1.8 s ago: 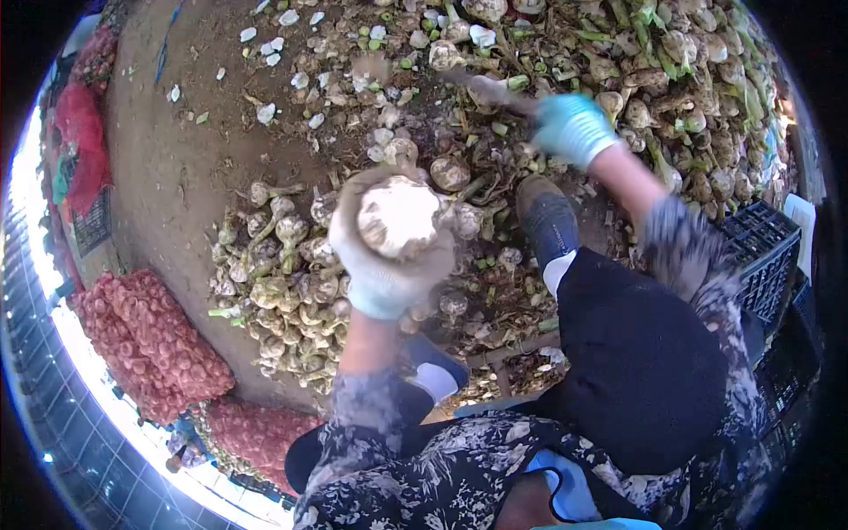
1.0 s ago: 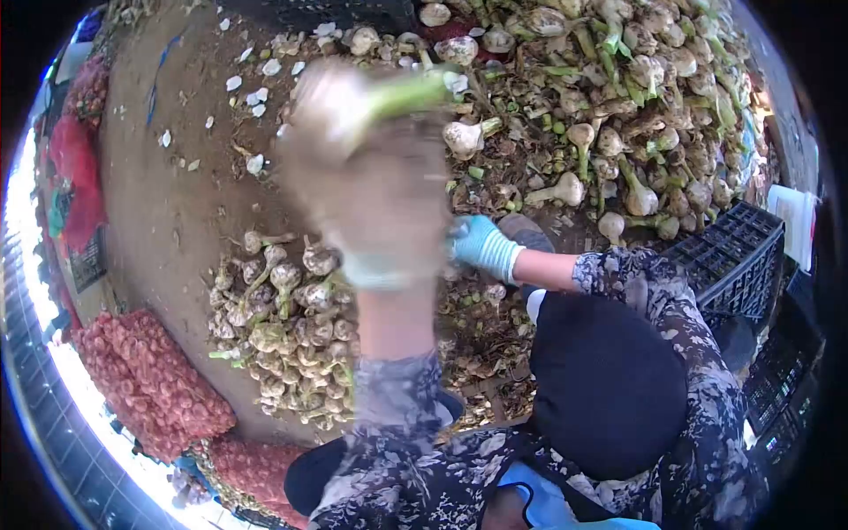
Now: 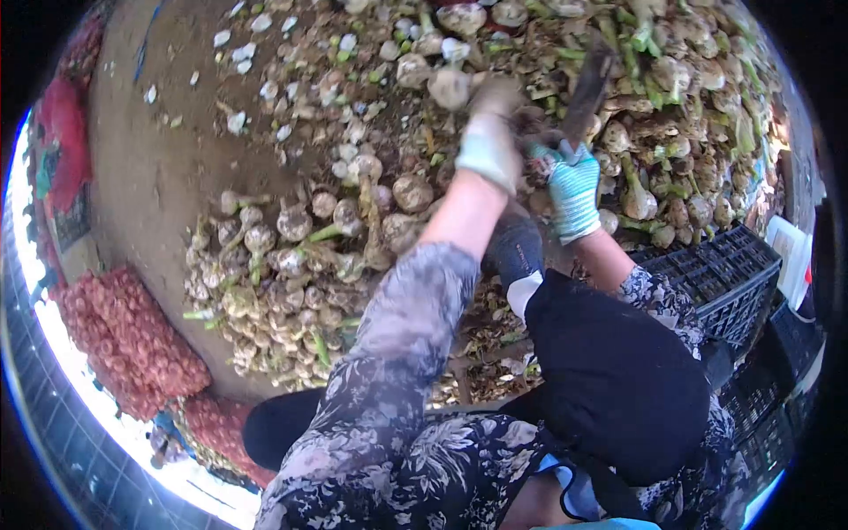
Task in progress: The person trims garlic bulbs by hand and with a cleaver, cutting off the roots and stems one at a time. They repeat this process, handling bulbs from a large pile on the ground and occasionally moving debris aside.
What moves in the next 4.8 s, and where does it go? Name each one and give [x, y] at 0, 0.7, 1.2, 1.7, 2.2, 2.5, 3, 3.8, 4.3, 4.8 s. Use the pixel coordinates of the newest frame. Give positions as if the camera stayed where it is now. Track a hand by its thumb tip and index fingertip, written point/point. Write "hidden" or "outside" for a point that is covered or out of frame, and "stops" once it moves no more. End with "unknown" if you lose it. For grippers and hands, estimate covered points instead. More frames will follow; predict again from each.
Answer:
steel cleaver: [587, 93] [510, 83] [375, 212] [356, 262] [467, 154] [394, 173] [483, 160] [422, 177] [381, 258] [477, 100]
garlic bulb with thin stem: [364, 168] [361, 188] [342, 201] [351, 224] [320, 222] [304, 191] [516, 123] hidden hidden hidden
garlic bulb with brownish stem: [412, 193] [412, 193] [412, 193] [412, 193] [412, 193] [412, 193] [399, 194] [367, 195] [386, 213] [384, 259]
left hand: [505, 91]/[507, 85] [367, 204]/[344, 179] [377, 212]/[365, 180] [362, 245]/[343, 208] [350, 223]/[343, 203] [277, 189]/[303, 174] [347, 165]/[345, 140] [406, 212]/[355, 168] [405, 233]/[361, 184] [399, 259]/[370, 223]
right hand: [538, 148]/[540, 136] [482, 154]/[487, 142] [438, 228]/[434, 204] [434, 266]/[429, 242] [452, 183]/[453, 169] [404, 256]/[408, 238] [454, 193]/[471, 192] [458, 233]/[466, 200] [461, 255]/[458, 230] [517, 144]/[518, 131]

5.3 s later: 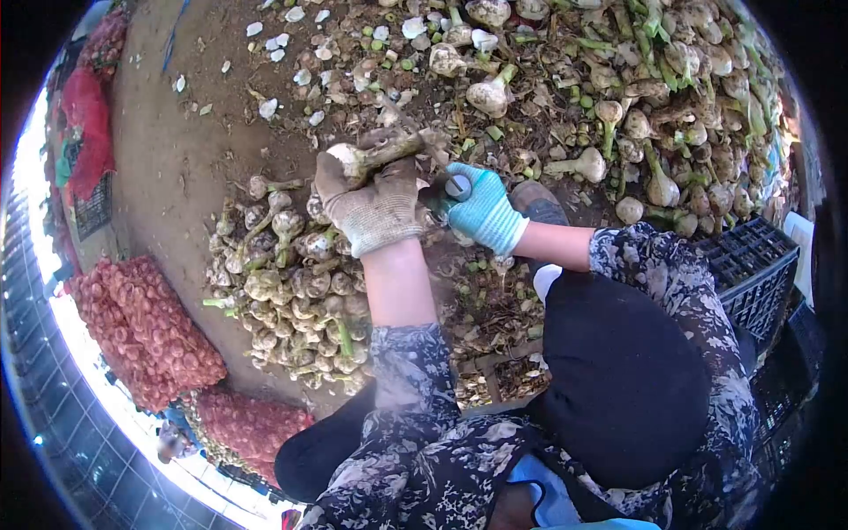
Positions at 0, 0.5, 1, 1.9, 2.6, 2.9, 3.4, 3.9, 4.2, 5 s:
steel cleaver: [444, 166] [557, 89] [534, 91] [431, 223] [473, 117] [425, 130] [506, 101] [505, 101] [525, 157] [488, 121]
garlic bulb with tan stem: hidden hidden [477, 179] [432, 184] [350, 155] [366, 155] hidden hidden hidden hidden
garlic bulb with thin stem: hidden hidden hidden hidden hidden hidden [418, 205] [413, 201] [416, 172] [416, 234]
left hand: [320, 155]/[349, 137] [460, 223]/[461, 195] [502, 202]/[479, 152] [453, 214]/[420, 167] [326, 145]/[355, 140] [330, 151]/[370, 135] [393, 107]/[357, 84] [420, 225]/[407, 195] [429, 187]/[406, 142] [456, 239]/[427, 181]
right hand: [427, 197]/[439, 192] [534, 135]/[539, 130] [524, 148]/[510, 142] [510, 224]/[504, 202] [453, 208]/[463, 202] [422, 203]/[433, 193] [487, 163]/[502, 160] [494, 161]/[511, 162] [499, 184]/[506, 175] [520, 164]/[525, 152]

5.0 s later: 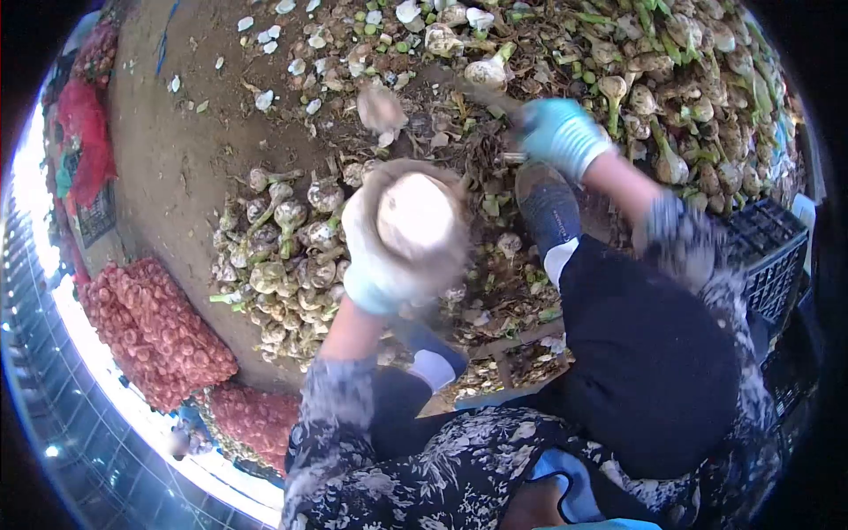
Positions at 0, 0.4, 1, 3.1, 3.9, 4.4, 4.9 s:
steel cleaver: [488, 99] [430, 114] [520, 94] [493, 79] [542, 89] [540, 107] [448, 230]
garlic bulb with thin stem: [415, 215] [349, 118] hidden hidden hidden hidden hidden
garlic bulb with long stem: [443, 223] [443, 223] hidden [375, 145] hidden hidden hidden
small garlic bulb: [509, 245] [509, 245] [509, 245] [509, 245] [509, 245] [513, 251] [450, 188]
left hand: [458, 219]/[424, 159] [320, 108]/[341, 99] [436, 236]/[469, 203] [373, 138]/[367, 122] [498, 103]/[478, 59] [520, 259]/[500, 247] [463, 200]/[440, 168]
right hand: [523, 142]/[528, 130] [440, 191]/[448, 173] [509, 146]/[518, 139] [511, 134]/[524, 123] [518, 132]/[525, 121] [521, 129]/[529, 130] [524, 227]/[514, 205]

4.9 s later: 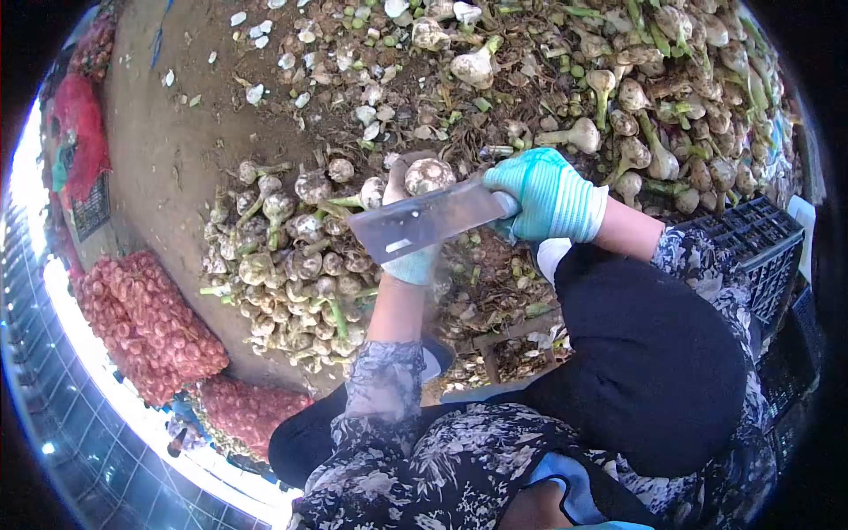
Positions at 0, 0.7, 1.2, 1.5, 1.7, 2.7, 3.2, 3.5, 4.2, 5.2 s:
steel cleaver: [427, 220] [524, 127] [405, 147] [457, 129] [461, 116] [486, 93] [481, 90] [477, 96] [412, 201] [437, 140]
small garlic bulb: [428, 178] [387, 147] [384, 159] [373, 150] outside hidden hidden hidden hidden hidden
garlic bulb with green stem: [375, 193] [375, 193] [375, 193] [375, 193] [375, 193] [375, 193] [372, 187] [377, 196] [403, 160] [332, 137]
garlic bulb with pale green stem: [398, 220] [398, 220] [398, 220] [398, 220] [398, 220] [398, 220] [409, 206] [415, 218] hidden hidden
left hand: [441, 190]/[420, 159] [398, 134]/[403, 123] [392, 150]/[396, 145] [394, 136]/[397, 131] [545, 74]/[524, 14] outside [396, 202]/[378, 185] [391, 214]/[373, 175] [413, 178]/[396, 136] [313, 119]/[332, 108]
right hand: [504, 218]/[494, 196] [505, 154]/[520, 147] [454, 198]/[459, 183] [476, 185]/[492, 181] [471, 169]/[480, 162] [483, 153]/[496, 146] [483, 159]/[500, 151] [482, 160]/[494, 149] [490, 208]/[482, 184] [424, 175]/[437, 163]

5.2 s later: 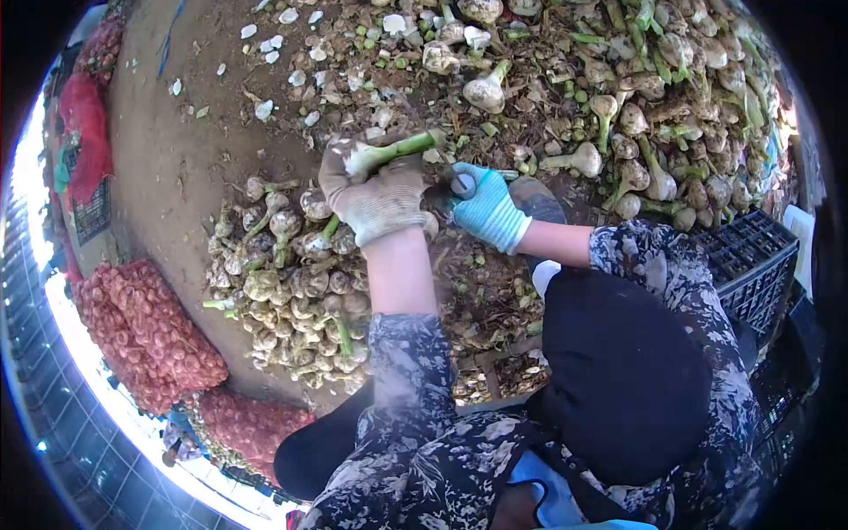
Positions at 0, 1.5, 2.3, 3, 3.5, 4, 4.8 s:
steel cleaver: [448, 166] [434, 234] [459, 156] [478, 94] [583, 69] [524, 69] [497, 122]
garlic bulb with pale green stem: hidden [420, 207] [493, 91] hidden hidden hidden hidden
large garlic bulb with green stem: [315, 203] [315, 203] [315, 203] [357, 182] [508, 142] [444, 167] [447, 224]
left hand: [331, 142]/[350, 133] [451, 244]/[411, 194] [364, 159]/[411, 116] [377, 173]/[364, 165] [545, 164]/[514, 130] [467, 165]/[455, 143] [476, 235]/[441, 167]
right hand: [435, 199]/[447, 188] [505, 224]/[500, 208] [463, 198]/[465, 196] [488, 158]/[507, 152] [559, 116]/[573, 114] [518, 140]/[526, 130] [535, 157]/[546, 147]

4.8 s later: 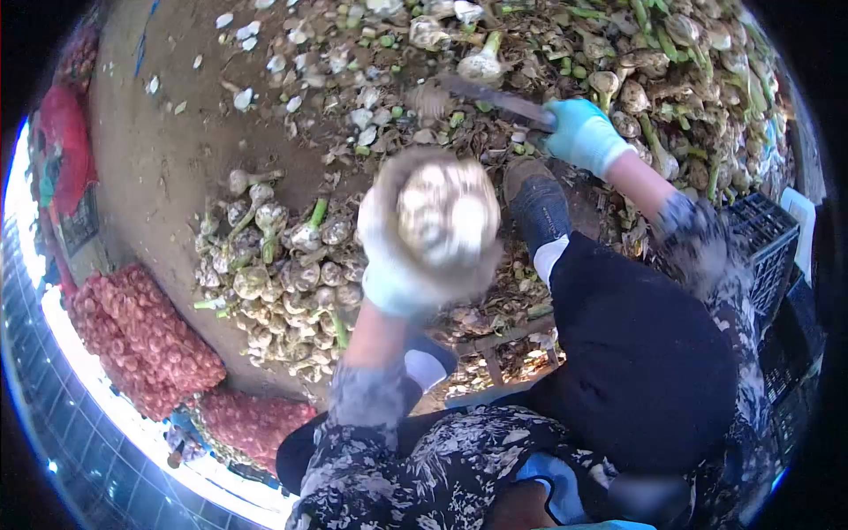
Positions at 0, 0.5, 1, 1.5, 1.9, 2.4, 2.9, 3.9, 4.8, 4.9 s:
steel cleaver: [493, 99] [400, 189] [475, 64] [477, 101] [478, 124] [486, 98] [437, 162] [514, 82] [488, 100] [482, 102]
large garlic bulb with green stem: [447, 212] [400, 156] [341, 128] [363, 118] hidden hidden hidden hidden hidden hidden
dirty garlic bulb: hidden hidden hidden [325, 239] [356, 197] [391, 152] [413, 143] [373, 131] hidden hidden
left hand: [480, 223]/[439, 148] [445, 202]/[440, 159] [301, 136]/[356, 111] [331, 131]/[371, 109] [338, 214]/[314, 196] [384, 173]/[367, 132] [437, 171]/[408, 127] [386, 127]/[377, 109] [382, 212]/[372, 178] [401, 216]/[413, 185]
right hand: [535, 135]/[546, 124] [475, 201]/[475, 179] [482, 154]/[482, 141] [453, 183]/[453, 177] [478, 182]/[484, 173] [478, 162]/[494, 154] [486, 189]/[490, 169] [512, 134]/[527, 122] [479, 166]/[500, 163] [477, 170]/[494, 167]

